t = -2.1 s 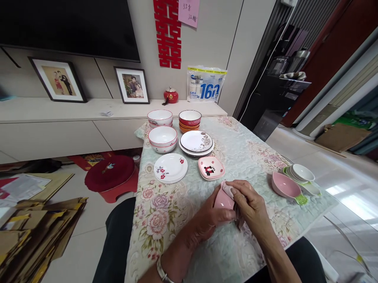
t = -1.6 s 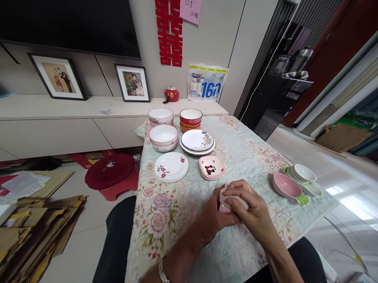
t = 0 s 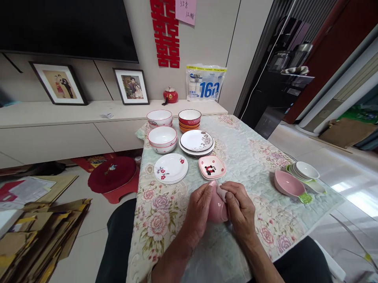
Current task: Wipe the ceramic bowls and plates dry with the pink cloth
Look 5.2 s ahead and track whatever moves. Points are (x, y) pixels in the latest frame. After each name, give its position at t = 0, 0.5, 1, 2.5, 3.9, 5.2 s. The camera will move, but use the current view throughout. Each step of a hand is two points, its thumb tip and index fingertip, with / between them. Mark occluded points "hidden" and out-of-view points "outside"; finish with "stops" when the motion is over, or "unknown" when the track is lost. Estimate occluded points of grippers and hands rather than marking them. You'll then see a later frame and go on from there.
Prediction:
pink bowl with green leaf handle: (216, 206) (216, 205) (224, 209) (210, 201) (221, 208) (223, 203)
pale pink cloth: (223, 197) (230, 203) (235, 208) (218, 209) (233, 209) (236, 213)
left hand: (215, 186)/(220, 190) (218, 202)/(219, 196) (221, 211)/(222, 209) (211, 198)/(207, 199) (225, 210)/(224, 213) (221, 209)/(219, 210)
right hand: (229, 194)/(221, 188) (232, 199)/(226, 190) (238, 192)/(230, 189) (219, 205)/(214, 203) (235, 191)/(230, 187) (241, 195)/(231, 180)

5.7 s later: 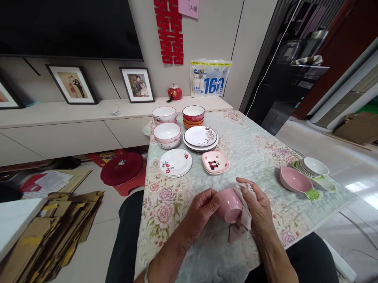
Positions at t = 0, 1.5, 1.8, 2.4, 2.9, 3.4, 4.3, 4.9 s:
pink bowl with green leaf handle: (229, 204) (225, 200) (222, 198) (227, 196) (216, 188) (215, 191) (216, 191) (213, 189)
pale pink cloth: (243, 215) (240, 222) (232, 206) (235, 210) (225, 203) (230, 204) (228, 206) (222, 210)
left hand: (221, 197)/(218, 209) (213, 193)/(211, 200) (218, 194)/(216, 204) (221, 198)/(220, 207) (209, 189)/(211, 188) (213, 191)/(212, 196) (214, 191)/(212, 197) (211, 189)/(209, 194)
right hand: (241, 187)/(237, 180) (242, 185)/(234, 179) (236, 192)/(230, 178) (242, 183)/(235, 175) (232, 193)/(231, 177) (228, 192)/(235, 189) (231, 193)/(230, 192) (225, 197)/(223, 197)

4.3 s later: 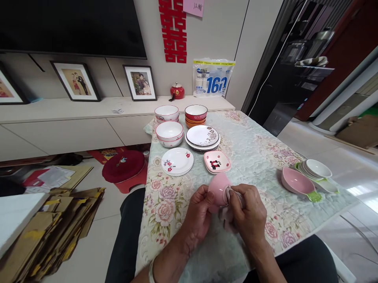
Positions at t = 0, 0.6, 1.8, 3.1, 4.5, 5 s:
pink bowl with green leaf handle: (218, 191) (215, 189) (219, 188) (223, 207) (213, 193) (216, 193)
pale pink cloth: (230, 206) (224, 210) hidden (247, 209) (219, 223) (215, 220)
left hand: (216, 191)/(214, 196) (214, 188)/(211, 194) (210, 186)/(209, 188) (215, 187)/(236, 197) (217, 193)/(217, 186) (212, 189)/(218, 191)
right hand: (233, 193)/(232, 192) (227, 197)/(225, 197) unknown

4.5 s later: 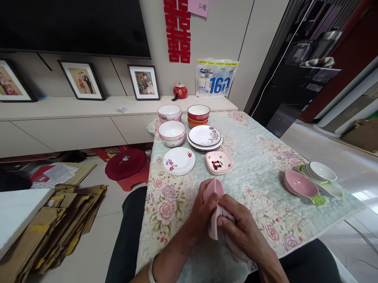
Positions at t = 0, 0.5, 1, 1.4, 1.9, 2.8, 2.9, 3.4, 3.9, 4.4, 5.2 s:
pink bowl with green leaf handle: (214, 193) (217, 193) (217, 198) (217, 202) (218, 205) (206, 189) (206, 189) (213, 194) (218, 206) (221, 198) (234, 205)
pale pink cloth: (220, 223) (216, 220) (218, 223) (221, 211) (224, 200) (217, 218) (217, 218) (216, 212) (229, 244) (231, 241) (248, 244)
right hand: (215, 217)/(210, 208) (217, 216)/(212, 213) (217, 216)/(206, 208) (225, 204)/(214, 198) (225, 195)/(221, 190) (221, 217)/(214, 212) (221, 217)/(215, 213) (217, 211)/(211, 206) (221, 201)/(215, 196) (229, 197)/(226, 195) (250, 194)/(245, 192)

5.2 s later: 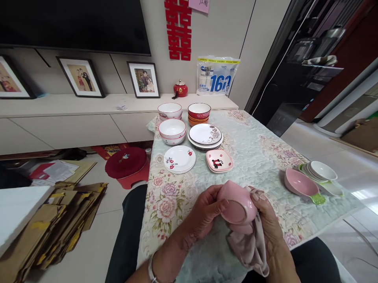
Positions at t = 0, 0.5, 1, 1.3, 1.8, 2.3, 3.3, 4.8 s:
pink bowl with green leaf handle: (236, 204) (228, 200) (232, 191) (226, 196) (219, 193) (213, 190) (224, 191) (216, 195)
pale pink cloth: (249, 242) (246, 234) (219, 204) (243, 226) (220, 201) (227, 195) (228, 206) (236, 216)
left hand: (230, 202)/(231, 191) (237, 209)/(226, 197) (234, 208)/(228, 202) (237, 210)/(223, 201) (236, 210)/(226, 203) (217, 187)/(218, 182) (229, 201)/(226, 196) (216, 191)/(215, 189)
right hand: (251, 193)/(247, 191) (245, 194)/(238, 184) (219, 208)/(212, 199) (240, 185)/(237, 181) (226, 200)/(218, 193) (227, 192)/(225, 186) (234, 204)/(227, 198) (234, 188)/(231, 184)

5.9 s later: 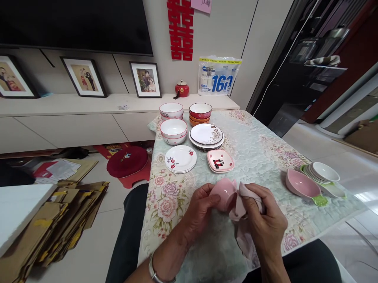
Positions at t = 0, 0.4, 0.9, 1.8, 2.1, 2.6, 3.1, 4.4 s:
pink bowl with green leaf handle: (224, 195) (225, 200) (222, 197) (229, 195) (228, 202) (225, 191) (226, 191) (219, 186)
pale pink cloth: (243, 214) (242, 221) (241, 218) (230, 201) (244, 214) (240, 200) (240, 211) (233, 198)
left hand: (224, 197)/(222, 195) (226, 198)/(226, 197) (219, 191)/(219, 190) (234, 205)/(230, 205) (234, 207)/(228, 207) (229, 198)/(224, 199) (224, 195)/(221, 194) (222, 192)/(218, 190)
right hand: (245, 195)/(244, 189) (240, 191)/(235, 185) (238, 190)/(235, 185) (232, 202)/(224, 193) (240, 193)/(239, 190) (237, 195)/(234, 191) (244, 188)/(237, 181) (232, 195)/(229, 192)

